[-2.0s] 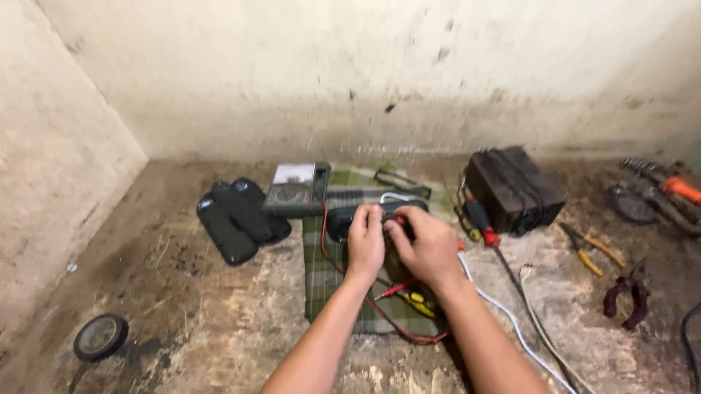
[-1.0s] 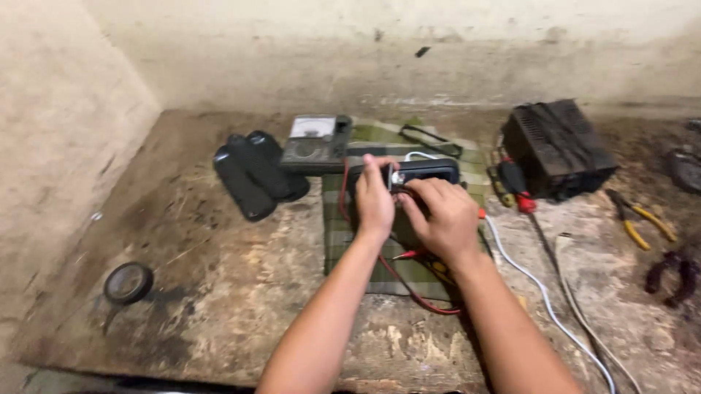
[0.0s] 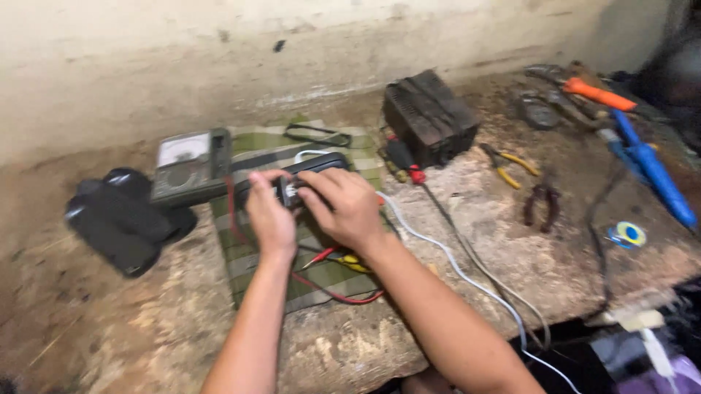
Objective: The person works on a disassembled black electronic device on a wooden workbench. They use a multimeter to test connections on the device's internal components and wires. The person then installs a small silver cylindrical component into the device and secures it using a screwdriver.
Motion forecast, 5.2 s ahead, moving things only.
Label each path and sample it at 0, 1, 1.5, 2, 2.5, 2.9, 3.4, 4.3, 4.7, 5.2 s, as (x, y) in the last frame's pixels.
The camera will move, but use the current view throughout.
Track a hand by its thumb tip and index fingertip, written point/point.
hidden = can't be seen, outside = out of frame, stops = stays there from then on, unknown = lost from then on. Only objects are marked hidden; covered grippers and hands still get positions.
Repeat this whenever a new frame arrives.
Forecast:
small silver speaker driver: (288, 192) (293, 195) (291, 195) (295, 196) (293, 197) (292, 193) (291, 193) (285, 184) (297, 177) (300, 180)
orange and black utility knife: (348, 195) (344, 203) (343, 204) (345, 204) (345, 203) (340, 203) (371, 212) (413, 223) (405, 221) (405, 221)
left hand: (250, 176)/(289, 177) (266, 177)/(287, 184) (268, 176)/(286, 185) (271, 176)/(289, 184) (271, 178)/(286, 185) (273, 176)/(286, 183) (270, 172)/(287, 178) (267, 175)/(264, 175) (301, 181)/(274, 156) (316, 193)/(293, 151)
right hand: (300, 190)/(298, 178) (307, 187)/(304, 178) (305, 187)/(303, 178) (307, 187)/(304, 177) (306, 189)/(303, 180) (302, 193)/(298, 184) (298, 199)/(295, 192) (348, 193)/(354, 195) (339, 168)/(333, 163) (318, 179)/(311, 175)

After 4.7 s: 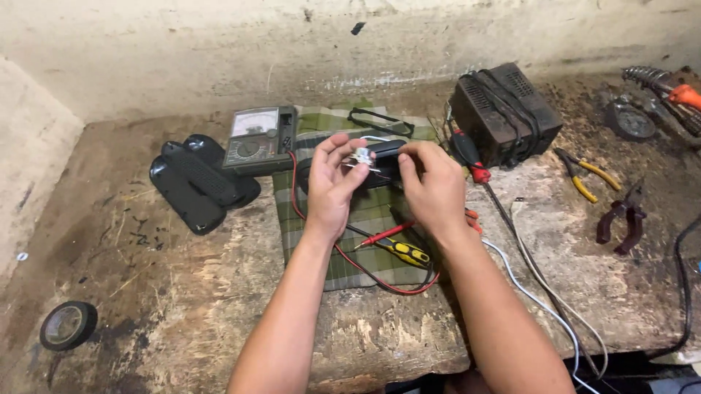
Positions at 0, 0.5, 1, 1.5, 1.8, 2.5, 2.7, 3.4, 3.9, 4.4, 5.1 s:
small silver speaker driver: (361, 160) (365, 163) (365, 165) (366, 164) (365, 164) (342, 165) (345, 171) (347, 175) (344, 173) (336, 168) (337, 164)
orange and black utility knife: (469, 218) (469, 218) (469, 218) (469, 218) (469, 218) (409, 173) (388, 169) (377, 175) (378, 174) (393, 159) (383, 162)
left hand: (366, 165)/(341, 138) (378, 178)/(361, 134) (380, 178)/(362, 142) (379, 181)/(361, 142) (381, 179)/(357, 140) (315, 147)/(349, 151) (325, 145)/(348, 168) (321, 151)/(354, 174) (315, 147)/(349, 172) (310, 143)/(336, 160) (315, 142)/(335, 156)
right hand: (405, 155)/(400, 151) (383, 164)/(378, 160) (382, 168)/(382, 163) (383, 170)/(382, 162) (383, 169)/(382, 160) (394, 186)/(403, 165) (377, 173)/(377, 159) (368, 181)/(363, 162) (369, 180)/(363, 161) (394, 162)/(405, 117) (392, 162)/(390, 126)

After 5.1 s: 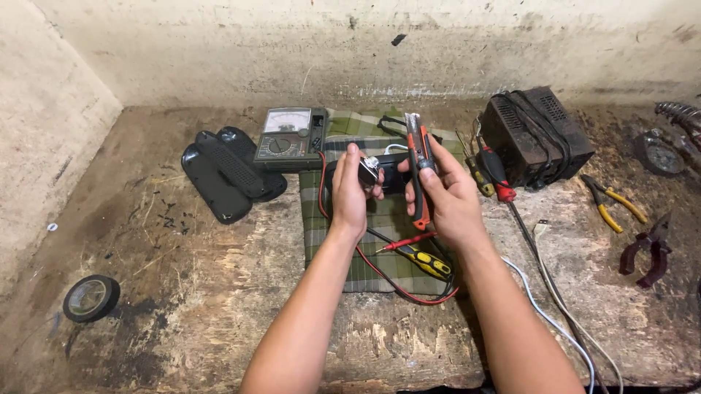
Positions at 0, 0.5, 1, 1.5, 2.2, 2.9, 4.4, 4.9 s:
small silver speaker driver: (369, 169) (381, 166) (375, 158) (367, 158) (366, 172) (353, 172) stops
orange and black utility knife: (419, 171) (422, 172) (433, 170) (425, 159) (412, 179) (408, 184) (407, 185) (417, 178)
left hand: (351, 144)/(367, 161) (367, 152)/(372, 152) (362, 153)/(361, 141) (383, 155)/(375, 139) (339, 148)/(373, 157) (322, 149)/(357, 156) stops
right hand: (425, 171)/(426, 136) (434, 166)/(437, 149) (447, 159)/(454, 150) (426, 168)/(431, 142) (401, 182)/(400, 163) (395, 189)/(395, 166) (395, 189)/(392, 167) (405, 180)/(407, 159)

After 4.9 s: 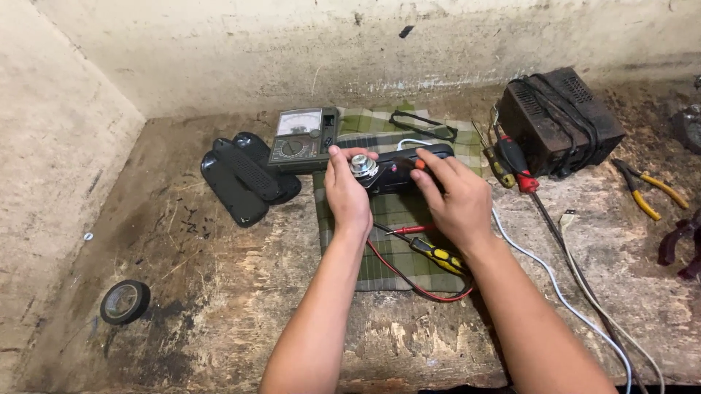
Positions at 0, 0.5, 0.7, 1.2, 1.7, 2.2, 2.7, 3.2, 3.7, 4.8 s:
small silver speaker driver: (363, 167) (366, 172) (376, 180) (376, 177) (386, 187) stops
orange and black utility knife: (427, 171) (420, 173) (430, 173) (426, 184) (429, 190) (438, 193) (430, 192) (439, 193) (437, 193) (429, 185)
left hand: (330, 148)/(366, 154) (328, 149)/(367, 157) (322, 149)/(379, 158) (355, 145)/(377, 164) (366, 150)/(390, 175) stops
right hand: (416, 173)/(417, 152) (410, 176)/(412, 156) (418, 174)/(418, 152) (411, 178)/(406, 164) (412, 177)/(408, 170) (409, 180)/(407, 174) (405, 179)/(405, 172) (409, 180)/(409, 171) (406, 182)/(404, 173) (413, 176)/(409, 167)

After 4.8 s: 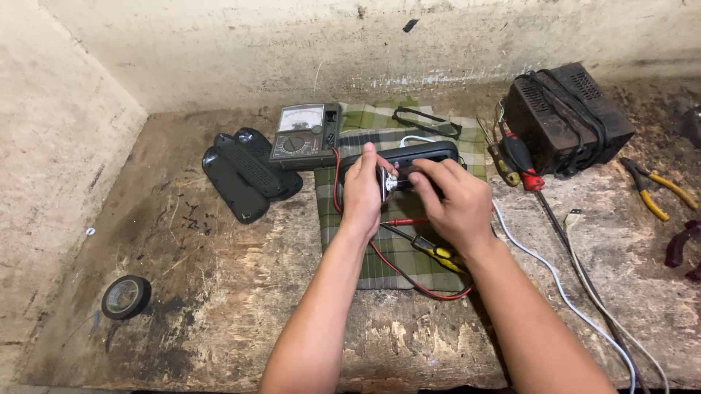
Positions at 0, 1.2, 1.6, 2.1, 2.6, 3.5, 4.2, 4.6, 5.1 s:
right hand: (414, 173)/(410, 163) (409, 177)/(409, 167) (413, 177)/(410, 168) (413, 177)/(409, 169) (412, 177)/(410, 169) (409, 178)/(405, 172) (405, 182)/(405, 178) (409, 178)/(408, 175) (409, 179)/(409, 174)

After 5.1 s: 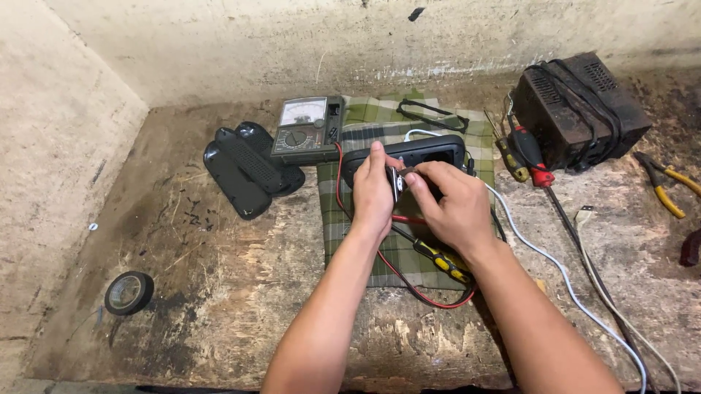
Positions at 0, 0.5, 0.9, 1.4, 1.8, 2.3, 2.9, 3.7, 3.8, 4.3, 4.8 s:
orange and black utility knife: (433, 186) (429, 187) (432, 188) (443, 192) (434, 191) (435, 185) (445, 189) stops
left hand: (374, 145)/(402, 170) (371, 143)/(398, 169) (371, 144)/(395, 169) (370, 143)/(395, 167) (368, 142)/(397, 169) (347, 137)/(391, 158) (375, 140)/(395, 167) (382, 141)/(399, 169) (382, 143)/(399, 168) stops
right hand: (413, 175)/(413, 170) (410, 180)/(405, 183) (412, 184)/(406, 188) (415, 174)/(413, 172) (408, 181)/(408, 180) (418, 173)/(412, 165) (408, 180)/(407, 176) stops

